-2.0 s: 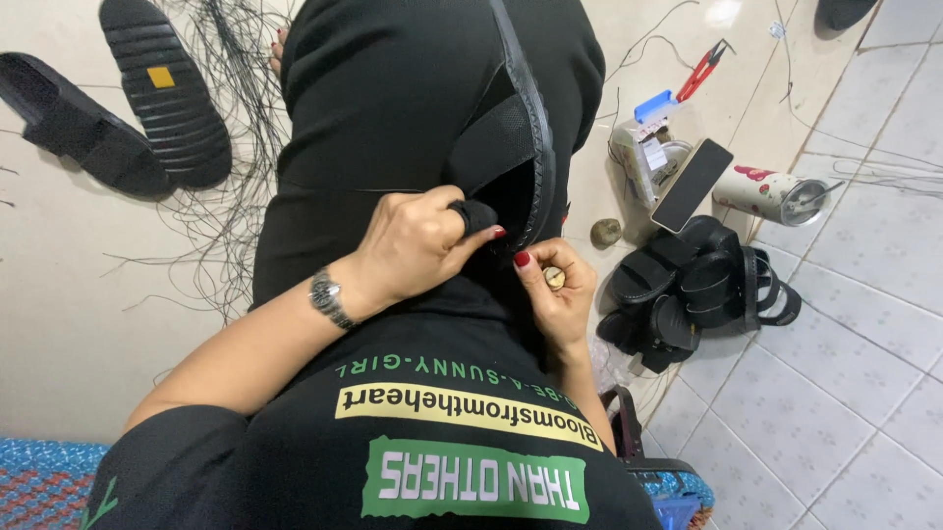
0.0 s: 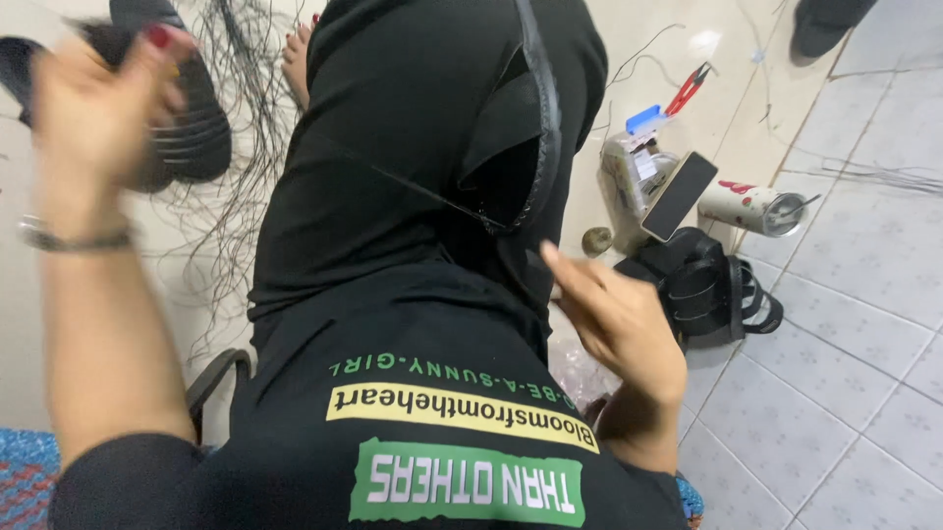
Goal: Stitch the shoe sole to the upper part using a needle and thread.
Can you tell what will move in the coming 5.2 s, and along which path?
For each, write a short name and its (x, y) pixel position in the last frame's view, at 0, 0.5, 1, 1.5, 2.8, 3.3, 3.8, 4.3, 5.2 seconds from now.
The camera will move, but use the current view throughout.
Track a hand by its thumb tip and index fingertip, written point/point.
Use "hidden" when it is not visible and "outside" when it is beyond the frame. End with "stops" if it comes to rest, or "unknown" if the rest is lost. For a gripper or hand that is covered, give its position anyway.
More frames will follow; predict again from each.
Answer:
black sandal with grey sole edge: (523, 118) (525, 131) (527, 115) (516, 135) (517, 153) (498, 148) (503, 149) (501, 144) (502, 134)
wooden-handled stitching awl: (566, 280) (566, 267) (552, 259) (525, 263) (602, 294) (500, 301) (568, 286) (572, 293) (552, 269)
black stitching thread: (413, 185) (490, 235) (477, 234) (463, 234) (394, 226) (473, 258) (454, 239) (374, 236) (497, 239)
left hand: (146, 97)/(135, 98) (496, 262)/(531, 163) (517, 238)/(478, 203) (459, 265)/(449, 244) (507, 259)/(509, 241) (444, 237)/(420, 255) (403, 197)/(380, 165) (480, 299)/(475, 294) (478, 230)/(425, 240)
right hand: (561, 304)/(543, 266) (567, 274)/(527, 235) (551, 287)/(527, 228) (523, 285)/(530, 256) (557, 296)/(561, 299) (520, 270)/(519, 266) (563, 250)/(565, 238) (542, 261)/(562, 232) (515, 258)/(514, 258)

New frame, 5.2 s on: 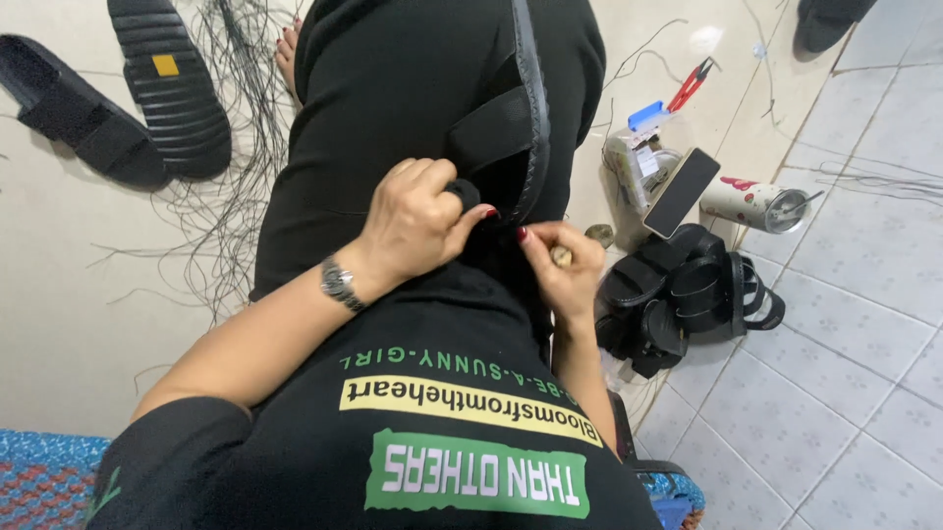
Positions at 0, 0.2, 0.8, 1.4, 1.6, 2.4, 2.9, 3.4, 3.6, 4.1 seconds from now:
black sandal with grey sole edge: (511, 118) (514, 124) (519, 128) (527, 107) (511, 126) (513, 132) (517, 142) (509, 138) stops
wooden-handled stitching awl: (560, 255) (564, 310) (564, 263) (539, 243) (518, 245) (580, 307) (590, 278) (705, 324) (826, 318) (541, 271)
black stitching thread: (505, 224) (507, 263) (467, 224) hidden hidden (518, 270) (524, 273) (427, 198) (429, 194) (345, 228)
left hand: (487, 213)/(434, 224) (484, 244)/(434, 234) (472, 245)/(425, 197) (511, 235)/(488, 185) (478, 258)/(482, 203) (483, 241)/(499, 210) (493, 239)/(493, 227) (362, 160)/(308, 176) (335, 144)/(276, 114) (492, 223)/(441, 235)
right hand: (522, 243)/(522, 244) (516, 298)/(513, 296) (557, 266)/(525, 234) (530, 256)/(517, 215) (518, 271)/(514, 233) (553, 307)/(554, 263) (562, 280)/(561, 282) (744, 308)/(749, 307) (795, 285)/(817, 287) (503, 246)/(508, 258)

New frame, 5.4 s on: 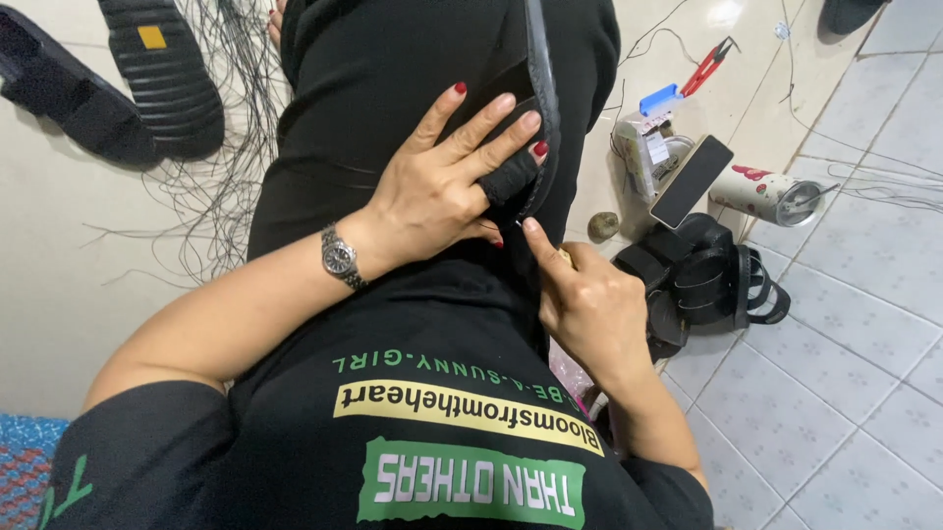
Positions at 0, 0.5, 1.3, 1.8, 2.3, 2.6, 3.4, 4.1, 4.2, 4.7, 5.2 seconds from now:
black sandal with grey sole edge: (533, 103) (513, 137) (518, 131) (518, 139) (506, 143) (509, 141) (522, 135) (530, 118) (530, 116) (513, 150) (515, 140)
wooden-handled stitching awl: (561, 256) (521, 262) (581, 294) (590, 289) (874, 365) (550, 285) (574, 296) (560, 269) (556, 264) (516, 270) (603, 317)
black stitching thread: hidden (469, 247) (518, 267) (517, 262) (391, 186) (363, 217) (401, 168) (351, 174) (351, 174) (465, 247) (354, 237)
left hand: (505, 241)/(480, 194) (452, 278)/(437, 262) (495, 247)/(509, 209) (481, 246)/(484, 232) (240, 81)/(173, 91) (471, 288)/(452, 290) (225, 77)/(194, 70) (510, 247)/(473, 205) (506, 246)/(478, 199) (439, 271)/(413, 261) (459, 308)/(442, 300)
right hand: (553, 269)/(529, 222) (519, 283)/(527, 257) (528, 295)/(536, 287) (555, 309)/(546, 304) (871, 332)/(890, 337) (516, 269)/(524, 251) (566, 311)/(538, 281) (552, 287)/(529, 234) (548, 273)/(527, 233) (517, 284)/(514, 258) (598, 338)/(579, 289)

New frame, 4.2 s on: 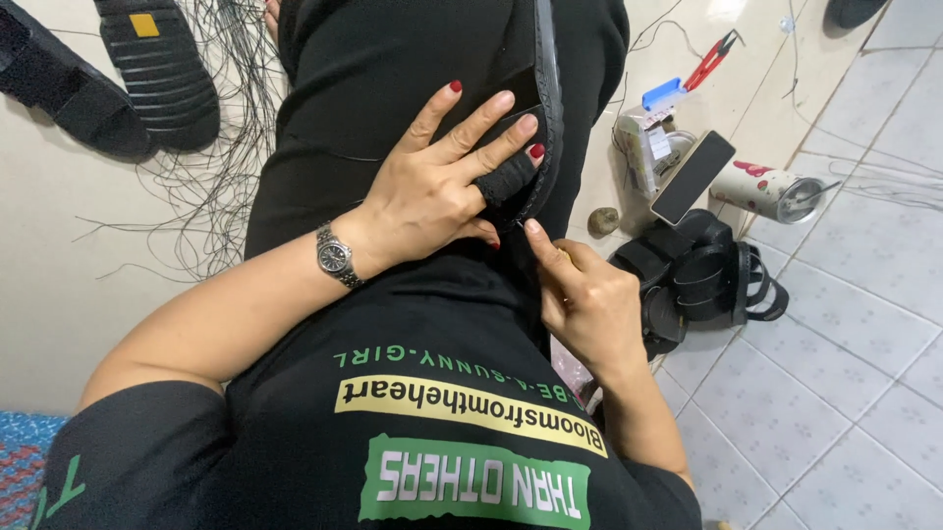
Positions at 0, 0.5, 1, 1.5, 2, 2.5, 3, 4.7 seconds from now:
black sandal with grey sole edge: (536, 103) (519, 137) (522, 126) (529, 129) (523, 128) (526, 128) (522, 132) (509, 135)
wooden-handled stitching awl: (560, 256) (519, 261) (608, 309) (559, 273) (541, 262) (529, 247) (593, 305) (716, 344)
black stitching thread: (354, 159) (468, 238) (355, 226) (410, 226) (407, 229) (496, 239) (526, 271) (396, 177)
left hand: (509, 238)/(480, 189) (441, 261)/(415, 251) (462, 299)/(444, 291) (483, 307)/(443, 298) (480, 304)/(444, 294) (482, 264)/(500, 245) (484, 250)/(501, 215) (283, 123)/(267, 132)
right hand: (551, 265)/(531, 224) (520, 276)/(517, 249) (602, 330)/(584, 281) (556, 284)/(526, 242) (538, 270)/(512, 242) (541, 262)/(537, 243) (558, 311)/(568, 264) (741, 313)/(746, 309)

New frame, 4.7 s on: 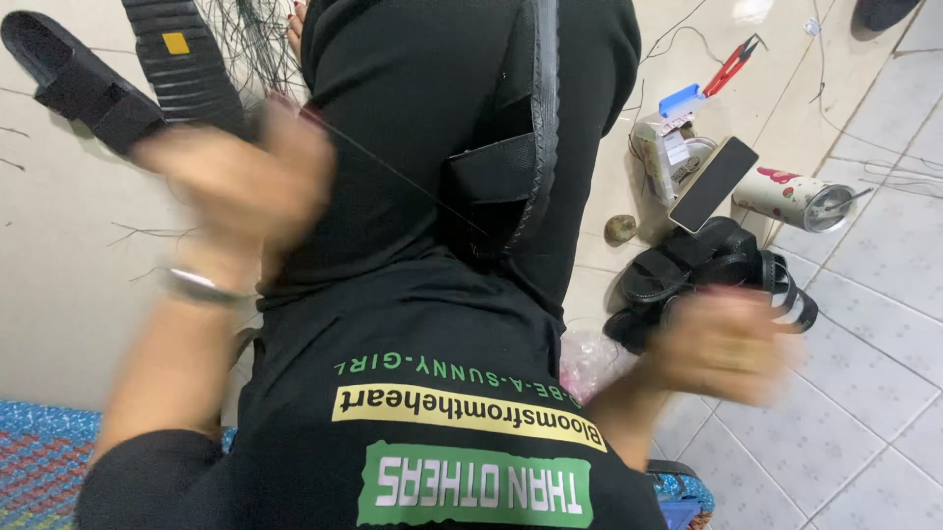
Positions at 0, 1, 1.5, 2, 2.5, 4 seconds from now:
black sandal with grey sole edge: (519, 138) (520, 130) (529, 134) (540, 112) (536, 110) (520, 138)
wooden-handled stitching awl: (729, 353) (547, 312) (574, 270) (564, 258) (531, 239) (601, 324)
black stitching thread: (405, 180) (508, 261) (428, 217) (352, 170) (352, 170) (507, 263)
left hand: (298, 127)/(282, 135) (487, 250)/(435, 254) (298, 117)/(231, 82) (513, 245)/(476, 199) (504, 249)/(474, 200) (466, 236)/(459, 228)
right hand: (756, 321)/(762, 317) (495, 307)/(491, 295) (567, 268)/(536, 237) (550, 271)/(535, 225) (531, 262)/(522, 231) (551, 313)/(563, 294)

